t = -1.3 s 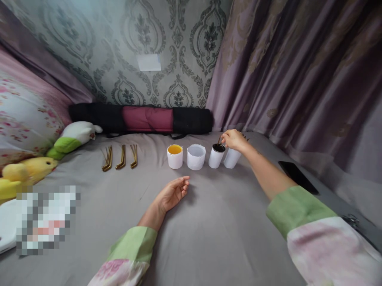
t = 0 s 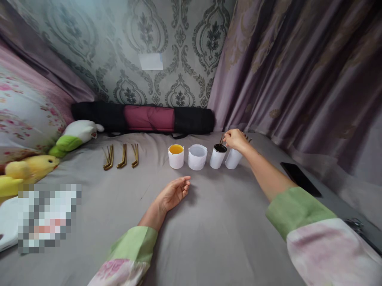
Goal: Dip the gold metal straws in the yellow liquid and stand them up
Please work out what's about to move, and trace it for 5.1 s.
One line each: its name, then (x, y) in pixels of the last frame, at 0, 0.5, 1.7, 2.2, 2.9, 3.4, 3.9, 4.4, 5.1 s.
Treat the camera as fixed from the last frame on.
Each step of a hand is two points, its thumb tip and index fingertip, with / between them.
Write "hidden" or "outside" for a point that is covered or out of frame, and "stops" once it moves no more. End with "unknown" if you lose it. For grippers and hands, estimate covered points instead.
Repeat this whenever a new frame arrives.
left hand: (185, 179)/(190, 177) (186, 179)/(189, 177) (185, 180)/(189, 177) (185, 180)/(189, 178) (185, 179)/(187, 178) (183, 177)/(184, 176) (174, 169)/(174, 169) (161, 163)/(158, 164) (136, 161)/(137, 159)
right hand: (225, 136)/(223, 141) (229, 133)/(226, 136) (240, 143)/(235, 153) (214, 164)/(211, 173) (202, 173)/(200, 181) stops

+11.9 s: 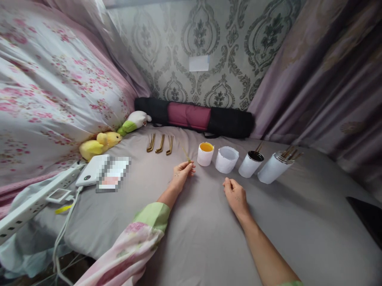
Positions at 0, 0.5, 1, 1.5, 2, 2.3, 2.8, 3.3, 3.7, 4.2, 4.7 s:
gold metal straw: (185, 151) (189, 154) (194, 152) (203, 151) (218, 157) (226, 164) (233, 174) (234, 176) (235, 177) stops
left hand: (193, 164)/(194, 162) (197, 168)/(199, 166) (202, 172)/(205, 169) (205, 176)/(209, 173) (206, 179)/(211, 174) (207, 181)/(213, 176) (209, 183)/(214, 179) (209, 184)/(213, 180) (210, 182)/(213, 181) (210, 182)/(213, 182) (214, 180)/(216, 184)
right hand: (226, 179)/(224, 187) (227, 179)/(223, 186) (227, 180)/(224, 187) (228, 179)/(224, 184) (229, 180)/(223, 181) (228, 181)/(223, 178) (224, 181)/(223, 176) (227, 179)/(223, 177) (228, 179)/(223, 178) (231, 179)/(226, 177) (233, 178)/(228, 178)

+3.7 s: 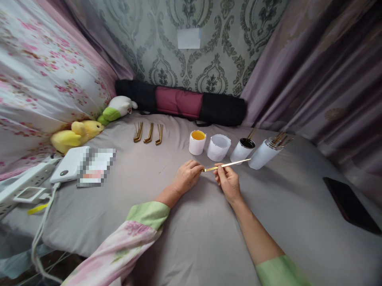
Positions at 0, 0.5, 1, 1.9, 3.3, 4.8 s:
right hand: (220, 167)/(215, 166) (223, 166)/(219, 165) (225, 166)/(221, 166) (223, 167)/(219, 167) (253, 165)/(241, 165) (253, 156)/(249, 159)

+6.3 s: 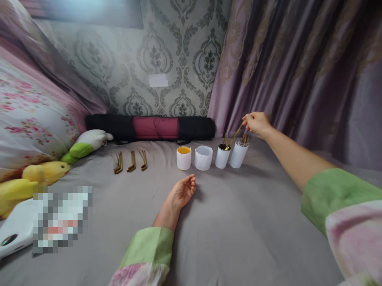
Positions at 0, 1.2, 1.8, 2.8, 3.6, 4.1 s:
gold metal straw: (236, 133) (228, 140) (226, 142) (224, 141) stops
right hand: (244, 115)/(242, 120) (231, 132)/(229, 136) (227, 136)/(226, 139) (225, 135)/(224, 140) (226, 136)/(225, 139) (229, 133)/(227, 137)

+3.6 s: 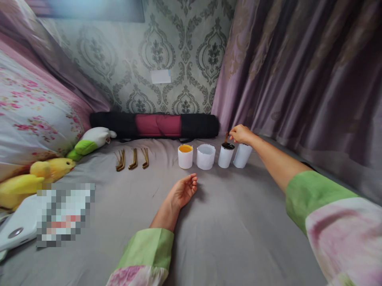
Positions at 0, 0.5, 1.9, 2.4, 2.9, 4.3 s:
left hand: (193, 177)/(195, 175) (193, 177)/(195, 175) (194, 177)/(195, 176) (194, 178)/(195, 175) (185, 171)/(186, 170) unknown
right hand: (230, 134)/(229, 137) (233, 131)/(231, 135) (217, 160)/(216, 167) (214, 169)/(212, 176) stops

